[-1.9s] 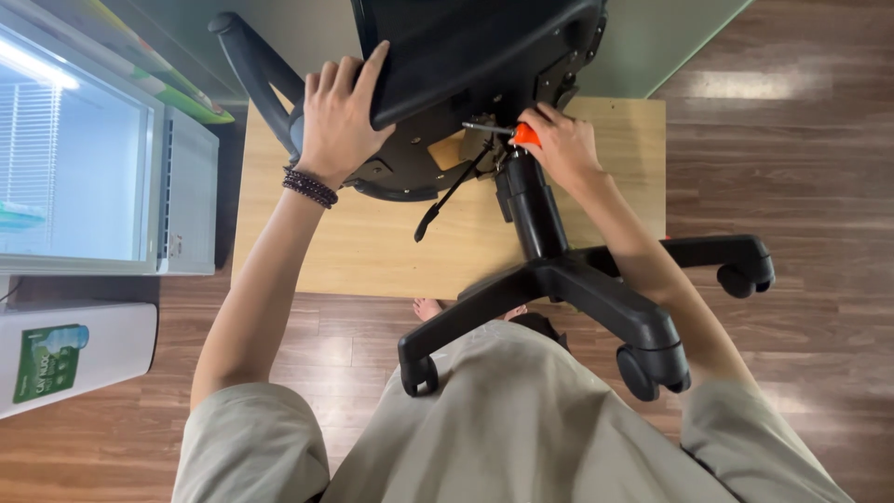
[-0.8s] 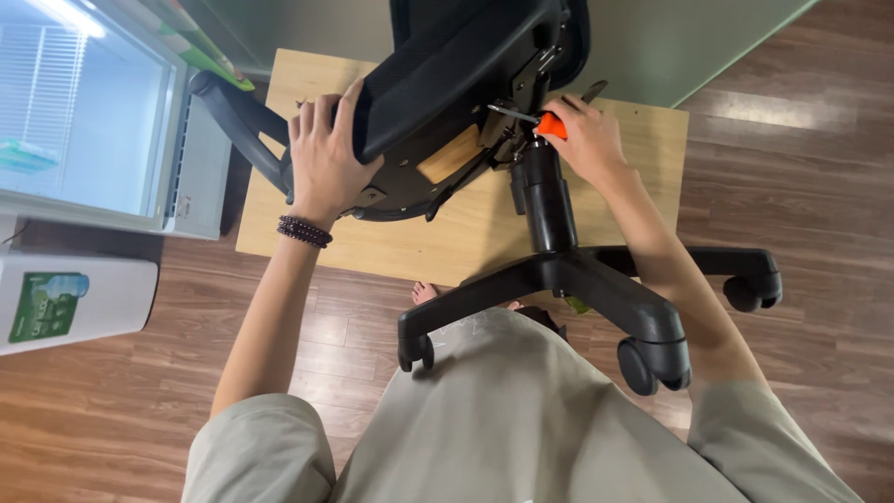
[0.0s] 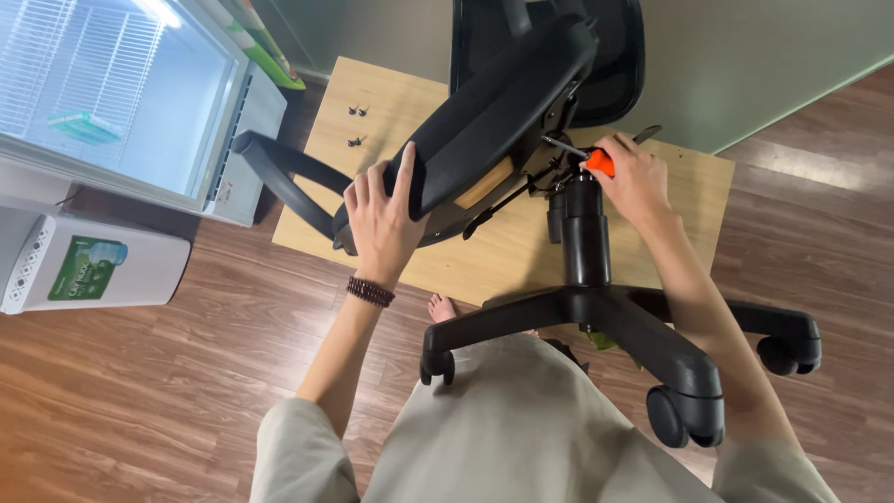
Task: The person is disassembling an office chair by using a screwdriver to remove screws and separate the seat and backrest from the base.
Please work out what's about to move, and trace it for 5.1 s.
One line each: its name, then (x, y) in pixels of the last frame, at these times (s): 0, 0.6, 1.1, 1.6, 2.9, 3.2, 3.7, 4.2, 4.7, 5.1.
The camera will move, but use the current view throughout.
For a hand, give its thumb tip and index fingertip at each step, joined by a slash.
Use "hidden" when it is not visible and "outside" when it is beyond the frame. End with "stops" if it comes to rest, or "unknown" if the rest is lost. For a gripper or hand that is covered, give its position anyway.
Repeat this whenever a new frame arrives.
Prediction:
black chair seat with armrests: (464, 133) (446, 142) (432, 159) (422, 154) (379, 128) (371, 126) (370, 125) (371, 122) (349, 129) (349, 129)
orange and blue screwdriver: (596, 161) (591, 162) (589, 160) (599, 155) (638, 144) (643, 150) (645, 149) (636, 158) (624, 168) (629, 178)
wheeled chair base with mesh backrest: (583, 207) (578, 207) (579, 206) (582, 203) (600, 198) (604, 198) (605, 197) (605, 202) (597, 207) (610, 208)
left hand: (426, 206)/(411, 143) (400, 217)/(366, 161) (369, 239)/(335, 193) (359, 243)/(325, 197) (341, 165)/(308, 101) (331, 150)/(294, 92) (351, 147)/(289, 83) (362, 148)/(301, 82) (504, 178)/(493, 147) (526, 188)/(541, 188)
right hand: (583, 168)/(603, 152) (582, 169)/(596, 152) (581, 170)/(596, 154) (583, 164)/(605, 153) (612, 152)/(640, 146) (615, 155)/(643, 145) (618, 155)/(646, 147) (617, 160)/(639, 150) (607, 168)/(634, 151) (615, 183)/(649, 147)

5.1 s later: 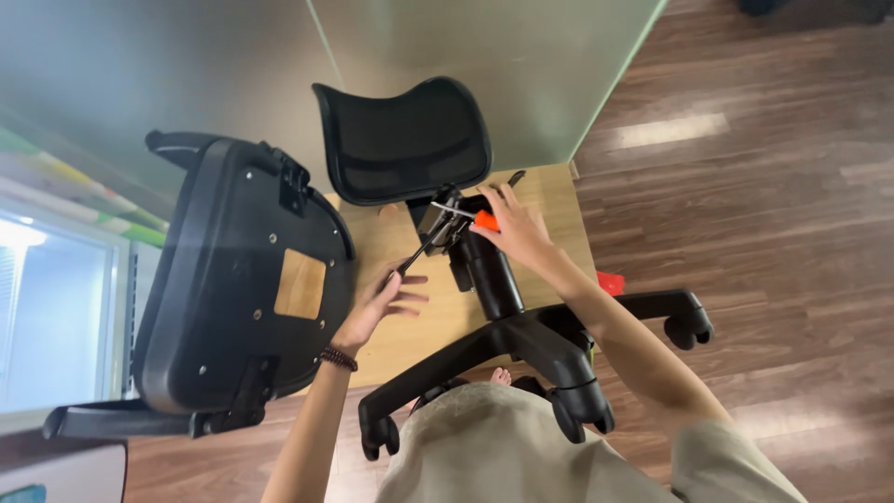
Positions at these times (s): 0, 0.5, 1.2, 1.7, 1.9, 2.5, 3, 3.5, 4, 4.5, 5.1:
orange and blue screwdriver: (483, 219) (503, 229) (517, 335) (539, 325) (548, 322) (586, 309) (596, 311) (606, 294) (630, 289) (621, 313) (598, 317)
wheeled chair base with mesh backrest: (478, 251) (459, 249) (452, 258) (474, 252) (482, 251) (498, 254) (497, 262) (502, 252) (513, 243) (516, 259) (501, 266)
left hand: (395, 271)/(413, 262) (391, 276)/(396, 264) (401, 272)/(401, 262) (448, 262)/(437, 251) (462, 261)/(451, 250) (460, 274)/(456, 262) (447, 295)/(444, 281) (453, 294)/(450, 280) (468, 278)/(453, 256) (339, 165)/(336, 177) (310, 177)/(317, 193)
right hand: (474, 228)/(485, 188) (486, 239)/(493, 224) (503, 377)/(530, 353) (540, 371)/(549, 336) (560, 368)/(556, 331) (599, 354)/(596, 321) (610, 359)/(598, 315) (621, 339)/(613, 306) (640, 333)/(626, 295) (626, 347)/(628, 315) (583, 353)/(626, 329)

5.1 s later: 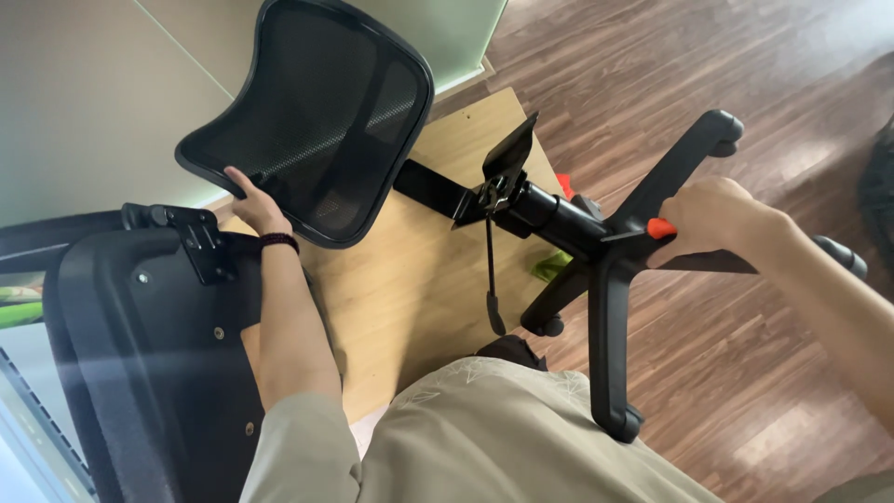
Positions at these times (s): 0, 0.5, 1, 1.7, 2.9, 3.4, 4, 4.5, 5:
orange and blue screwdriver: (658, 228) (597, 226) (550, 171) (548, 167) (569, 164) (587, 169) (604, 175) (606, 182) (588, 200)
wheeled chair base with mesh backrest: (524, 204) (525, 205) (519, 200) (524, 203) (535, 197) (541, 197) (542, 194) (545, 191) (547, 203)
left hand: (228, 166)/(240, 183) (230, 172)/(260, 191) (235, 182)/(263, 199) (237, 198)/(263, 211) (265, 250)/(269, 251) (267, 240)/(283, 238) (255, 223)/(271, 225) (219, 202)/(219, 203) (190, 161)/(182, 172)
right hand: (656, 271)/(689, 230) (591, 250)/(610, 229) (535, 178)/(537, 172) (523, 166)/(538, 154) (548, 172)/(565, 176) (562, 174)/(579, 183) (576, 180)/(591, 193) (578, 186)/(590, 196) (572, 198)/(585, 203)

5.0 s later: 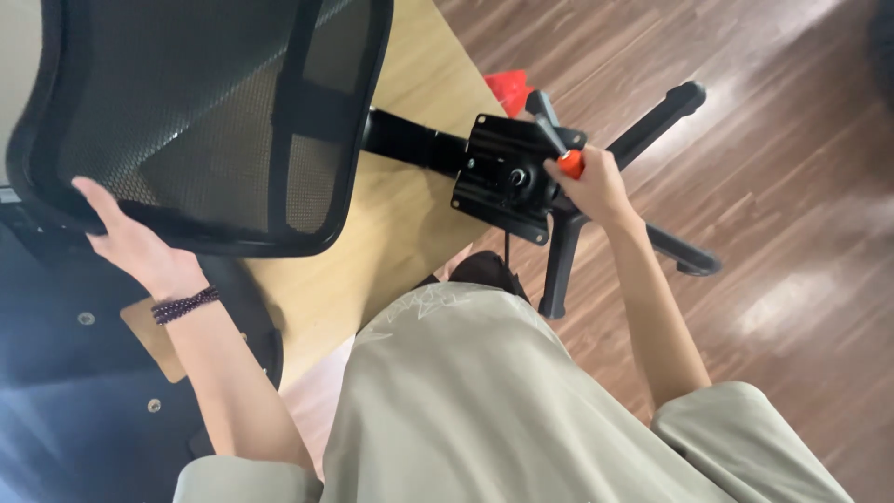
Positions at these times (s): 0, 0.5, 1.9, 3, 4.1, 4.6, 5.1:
orange and blue screwdriver: (570, 162) (573, 170) (489, 125) (472, 79) (441, 119) (439, 109) (462, 116)
wheeled chair base with mesh backrest: (520, 179) (515, 173) (499, 174) (512, 171) (517, 181) (512, 185) (510, 184)
left hand: (80, 183)/(82, 181) (73, 162)/(82, 174) (83, 144)/(84, 168) (324, 192)/(309, 156) (323, 205)/(318, 181) (328, 207)/(323, 188) (330, 207)/(326, 189)
right hand: (551, 161)/(566, 164) (557, 179)/(579, 171) (479, 130)/(489, 103) (460, 79)/(471, 51) (435, 130)/(433, 88) (436, 122)/(430, 80) (461, 133)/(455, 110)

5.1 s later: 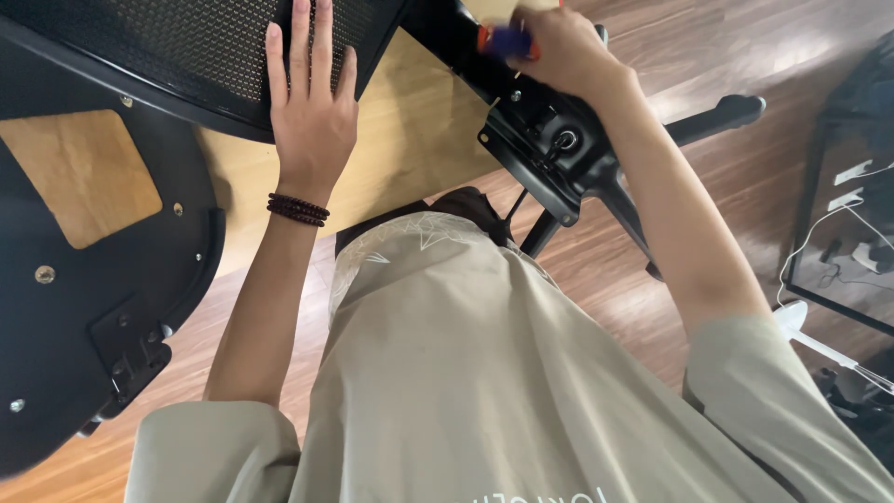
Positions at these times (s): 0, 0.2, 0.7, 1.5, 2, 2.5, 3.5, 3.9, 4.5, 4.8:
orange and blue screwdriver: (520, 42) (506, 71) (516, 91) (505, 91) (505, 98) (520, 75) (571, 41) (653, 71) (665, 141) (662, 111)
wheeled chair base with mesh backrest: (563, 140) (562, 140) (562, 139) (563, 133) (561, 138) (570, 141) (570, 147) (564, 139) (579, 128) (598, 114)
left hand: (338, 82)/(340, 55) (338, 79)/(339, 58) (337, 69)/(336, 57) (343, 66)/(339, 51) (343, 71)/(342, 54) (347, 76)/(344, 64) (345, 80)/(350, 65) (340, 84)/(342, 71) (310, 69)/outside (255, 3)/outside
right hand: (511, 62)/(515, 31) (510, 83)/(511, 64) (538, 97)/(499, 83) (519, 97)/(498, 86) (519, 105)/(500, 88) (534, 85)/(516, 61) (567, 60)/(569, 27) (628, 90)/(633, 61) (634, 130)/(637, 135) (637, 90)/(640, 107)

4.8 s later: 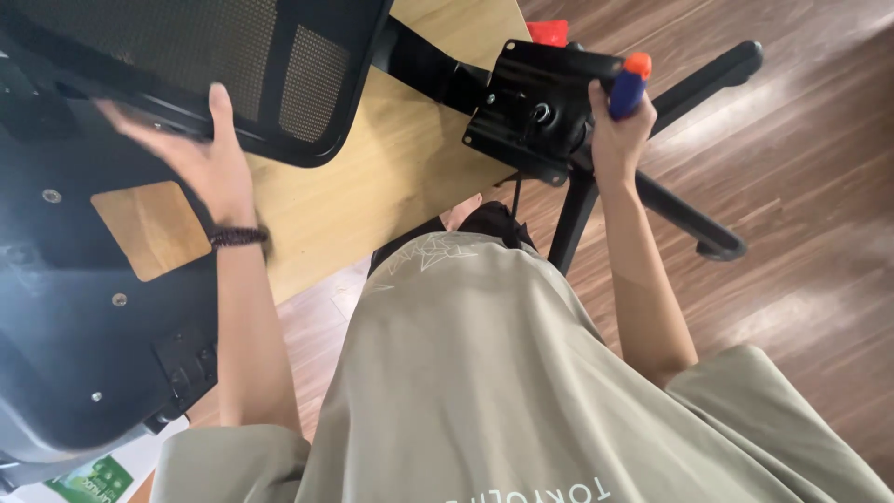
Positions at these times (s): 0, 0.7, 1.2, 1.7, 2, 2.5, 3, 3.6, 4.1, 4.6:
orange and blue screwdriver: (627, 94) (591, 36) outside (572, 98) (522, 131) (530, 131) (441, 246) (545, 289) (605, 272) (608, 267)
wheeled chair base with mesh backrest: (541, 115) (507, 113) (487, 104) (475, 104) (476, 104) (472, 96) (473, 105) (465, 102) (478, 92) (484, 88)
left hand: (216, 99)/(113, 92) (146, 36)/(168, 58) outside/(61, 5) outside outside outside outside outside outside (8, 6)/outside
right hand: (593, 80)/(604, 95) (564, 32)/(581, 51) (519, 10)/(537, 11) (540, 108)/(544, 99) (497, 143)/(523, 94) (508, 135)/(529, 112) (420, 253)/(426, 229) (519, 279)/(527, 265) (585, 266)/(619, 235) (617, 233)/(587, 237)

